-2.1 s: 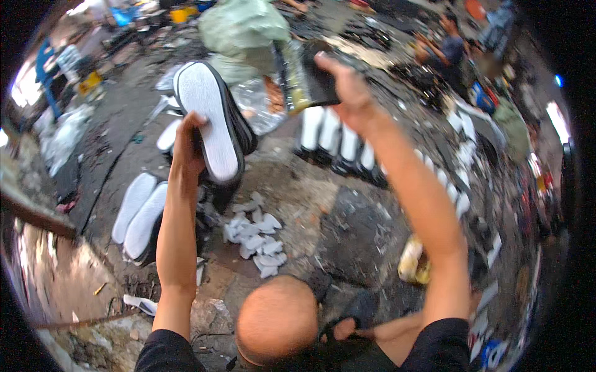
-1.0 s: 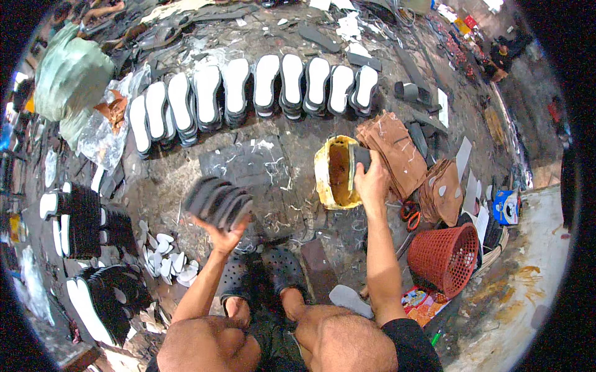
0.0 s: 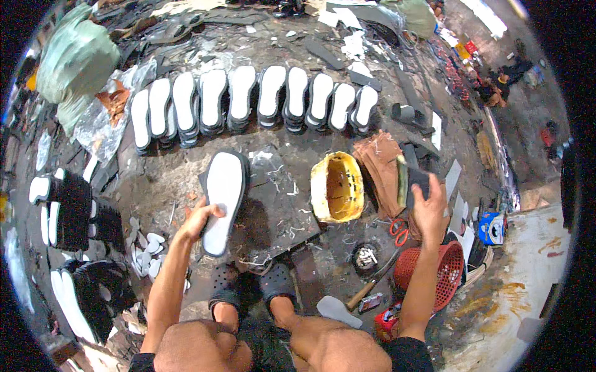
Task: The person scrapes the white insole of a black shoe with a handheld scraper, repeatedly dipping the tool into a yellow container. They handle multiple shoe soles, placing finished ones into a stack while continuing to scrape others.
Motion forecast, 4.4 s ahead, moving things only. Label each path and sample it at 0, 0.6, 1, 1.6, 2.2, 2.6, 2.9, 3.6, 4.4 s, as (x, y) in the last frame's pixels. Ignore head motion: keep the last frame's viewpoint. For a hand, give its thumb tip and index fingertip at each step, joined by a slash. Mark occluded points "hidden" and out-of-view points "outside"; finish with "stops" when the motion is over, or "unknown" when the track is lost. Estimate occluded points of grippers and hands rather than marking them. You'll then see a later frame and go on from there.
dark flat glue scraper: (413, 183) (395, 171) (391, 167) (265, 150) (202, 176) (235, 160) (257, 154) (219, 166) (225, 223)
stack of black soles with white insoles: (223, 200) (299, 236) (242, 225) (238, 186) hidden hidden hidden hidden hidden
black sole with white insole: hidden hidden hidden hidden (248, 198) (249, 190) (250, 185) (251, 184) (147, 115)
left hand: (226, 215)/(226, 196) (296, 237)/(300, 240) (244, 227)/(250, 225) (247, 221)/(227, 203) (248, 234)/(237, 217) (247, 234)/(237, 216) (246, 233)/(236, 216) (245, 224)/(236, 207) (183, 218)/(178, 209)
right hand: (419, 188)/(427, 176) (398, 174)/(409, 160) (397, 167)/(402, 153) (266, 141)/(268, 129) (218, 170)/(205, 165) (248, 158)/(236, 166) (270, 156)/(256, 156) (231, 168)/(218, 163) (238, 224)/(224, 223)

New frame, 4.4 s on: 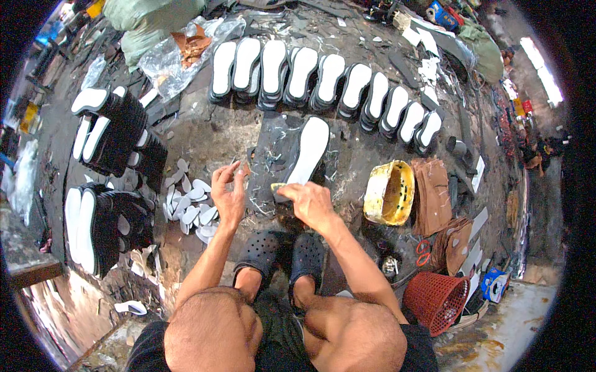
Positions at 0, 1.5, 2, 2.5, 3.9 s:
dark flat glue scraper: (280, 191) (315, 122) (307, 130) (268, 186) (327, 153)
black sole with white insole: hidden (303, 161) (306, 167) (309, 157) (314, 151)
left hand: (239, 174)/(237, 164) (297, 207)/(297, 195) (297, 207)/(296, 193) (277, 228)/(275, 213) (301, 192)/(288, 153)
right hand: (294, 195)/(279, 190) (322, 127)/(325, 117) (317, 134)/(311, 124) (280, 188)/(272, 181) (326, 158)/(332, 144)

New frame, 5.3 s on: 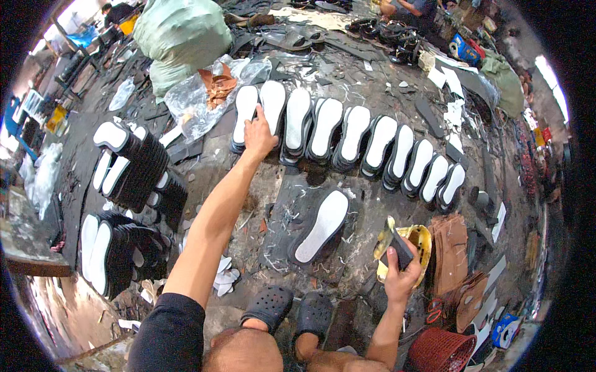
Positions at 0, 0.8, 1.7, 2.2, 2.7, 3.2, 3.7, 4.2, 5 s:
dark flat glue scraper: (398, 245) (278, 235) (334, 205) (347, 209) (345, 204) (314, 266) (405, 261) (421, 254) (479, 251)
black sole with white insole: (321, 226) (320, 218) (323, 225) (325, 223) (325, 216) (323, 218) (301, 116) stops
left hand: (274, 140)/(256, 107) (306, 264)/(307, 250) (309, 259)/(298, 223) (309, 260)/(299, 222) (311, 251)/(298, 216) (277, 239)/(260, 215) (299, 158)/(272, 122) (314, 258)/(317, 236) (303, 261)/(301, 242)
right hand: (390, 249)/(397, 240) (290, 232)/(282, 231) (353, 206)/(339, 195) (357, 217)/(347, 208) (347, 212)/(350, 201) (331, 283)/(325, 267) (399, 265)/(407, 255) (421, 255)/(432, 246) (475, 268)/(482, 254)

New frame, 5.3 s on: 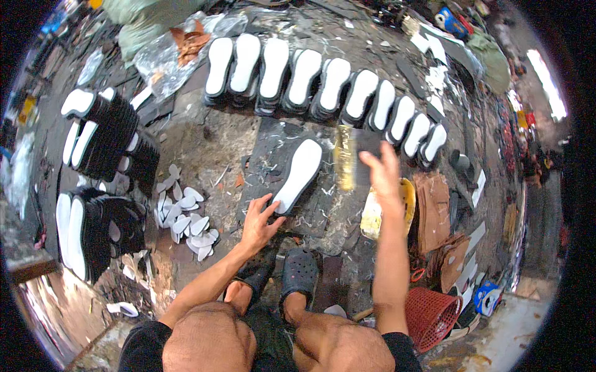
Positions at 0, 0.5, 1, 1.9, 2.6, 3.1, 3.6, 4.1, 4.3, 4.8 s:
dark flat glue scraper: (357, 158) (317, 131) (293, 152) (314, 162) (325, 151) (278, 208) (403, 187) (393, 180) (364, 157) (285, 152)
black sole with white insole: (298, 176) (296, 179) (295, 185) (294, 184) (301, 168) (303, 169) (308, 164) (310, 74) stops
left hand: (282, 219)/(278, 202) (285, 221)/(283, 204) (287, 218)/(283, 200) (281, 223)/(261, 185) (290, 208)/(270, 170) (241, 190)/(229, 174) (296, 201)/(276, 156) (302, 111)/(294, 83) (271, 180)/(270, 162) (289, 222)/(289, 206)
right hand: (364, 151)/(371, 139) (319, 139)/(323, 125) (309, 156)/(299, 146) (324, 166)/(310, 164) (325, 161)/(331, 146) (293, 212)/(280, 208) (400, 191)/(409, 182) (390, 184)/(399, 174) (362, 160)/(370, 147) (293, 154)/(283, 148)

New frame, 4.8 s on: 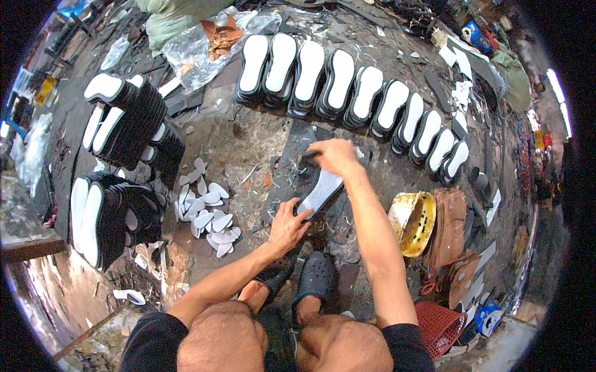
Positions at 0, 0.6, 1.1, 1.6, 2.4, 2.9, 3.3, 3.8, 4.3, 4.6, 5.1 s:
dark flat glue scraper: (310, 156) (278, 210) (340, 154) (329, 186) (291, 226) (437, 209) (439, 220) (446, 226) (442, 217) (405, 176) (311, 159)
black sole with white insole: (319, 193) (326, 179) (324, 186) (320, 184) (324, 183) (317, 175) (317, 184) (314, 139) (368, 85) (364, 89) (364, 89)
left hand: (308, 226)/(310, 210) (240, 180)/(237, 169) (305, 224)/(297, 190) (301, 222)/(295, 186) (265, 201)/(260, 182) (303, 216)/(281, 171) (299, 224)/(290, 170) (302, 195)/(286, 138) (359, 117)/(355, 75) (313, 196)/(315, 179) (289, 243)/(294, 222)
right hand: (317, 159)/(308, 152) (286, 213)/(275, 205) (351, 161)/(340, 153) (342, 191)/(331, 179) (306, 235)/(295, 226) (433, 214)/(441, 204) (438, 223)/(447, 213) (448, 227)/(453, 221) (439, 220)/(449, 210) (403, 181)/(418, 163) (319, 166)/(319, 151)

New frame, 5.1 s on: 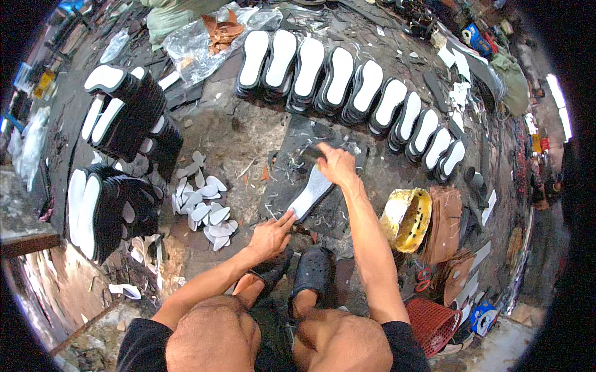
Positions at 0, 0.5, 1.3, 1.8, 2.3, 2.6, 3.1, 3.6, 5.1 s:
dark flat glue scraper: (312, 154) (267, 215) (337, 178) (339, 164) (285, 223) (308, 226) (432, 249) (437, 257) (437, 208)
black sole with white insole: (312, 193) (319, 183) (314, 190) (314, 189) (314, 188) (314, 188) (312, 156) (392, 95) (402, 101)
stack of black soles with white insoles: (106, 78) (106, 78) (106, 78) (106, 78) (106, 78) (106, 78) (106, 78) (106, 78) (337, 176)
left hand: (288, 237)/(293, 217) (232, 202)/(232, 191) (293, 228)/(285, 191) (293, 226)/(284, 191) (251, 201)/(250, 188) (271, 204)/(264, 182) (293, 199)/(279, 155) (382, 127)/(374, 92) (331, 186)/(318, 155)
right hand: (320, 161)/(320, 147) (282, 215)/(274, 209) (343, 184)/(332, 178) (343, 177)/(345, 161) (298, 229)/(288, 221) (320, 233)/(311, 223) (426, 252)/(436, 244) (441, 257)/(445, 256) (437, 208)/(448, 202)

